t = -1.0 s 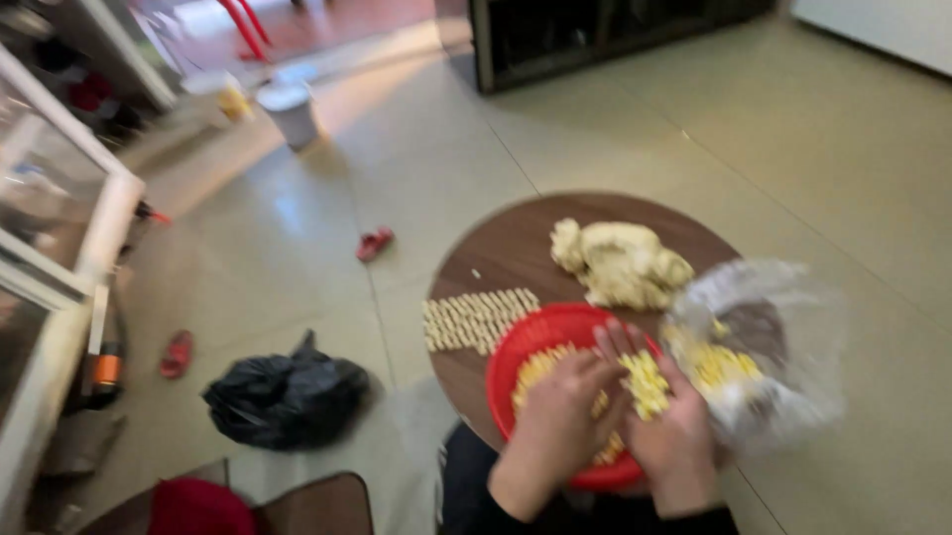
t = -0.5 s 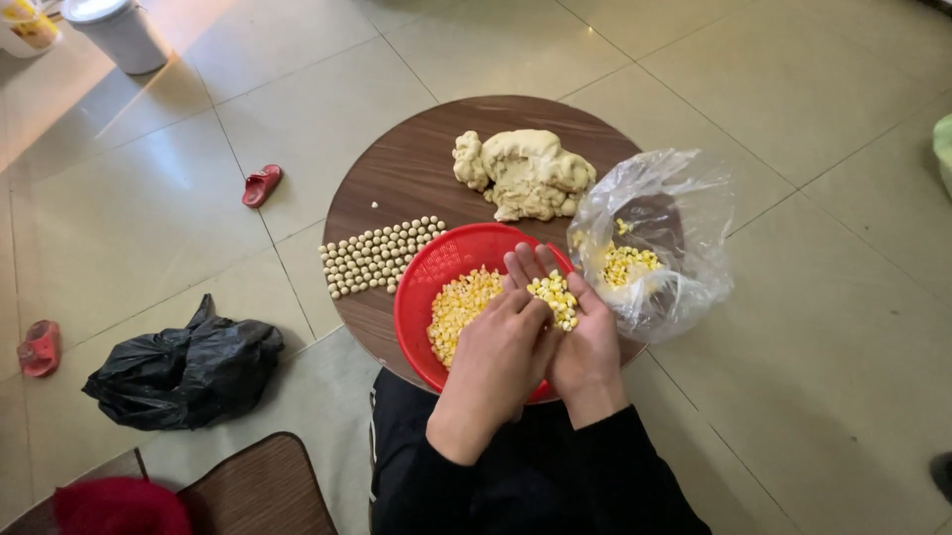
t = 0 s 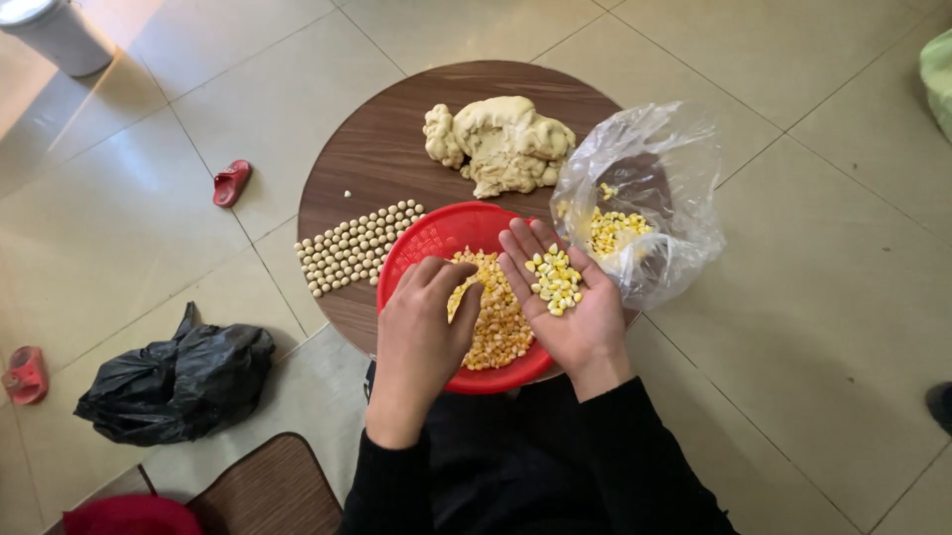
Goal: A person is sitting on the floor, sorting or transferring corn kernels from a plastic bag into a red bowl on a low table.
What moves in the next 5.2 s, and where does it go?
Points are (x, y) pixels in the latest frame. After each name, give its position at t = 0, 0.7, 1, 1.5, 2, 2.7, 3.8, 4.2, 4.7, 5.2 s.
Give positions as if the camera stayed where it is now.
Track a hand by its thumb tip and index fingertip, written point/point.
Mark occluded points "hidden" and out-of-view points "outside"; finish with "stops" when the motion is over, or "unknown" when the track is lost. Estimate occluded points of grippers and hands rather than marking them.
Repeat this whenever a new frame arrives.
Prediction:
handful of yellow corn kernels: (555, 279) (537, 294) (552, 281) (529, 291) (546, 281) (540, 287) (538, 286) (537, 285) (548, 277) (536, 284)
left hand: (477, 286)/(478, 274) (494, 288)/(494, 283) (452, 274)/(455, 258) (503, 290)/(499, 285) (466, 272)/(466, 268) (516, 302)/(515, 296) (522, 303)/(519, 293) (511, 297)/(510, 291) (487, 282)/(490, 277) (505, 294)/(505, 288)
right hand: (572, 248)/(538, 220) (544, 260)/(505, 237) (563, 249)/(526, 224) (534, 259)/(495, 234) (557, 248)/(520, 223) (549, 255)/(515, 227) (546, 256)/(512, 227) (546, 253)/(512, 224) (561, 244)/(528, 216) (548, 252)/(514, 222)

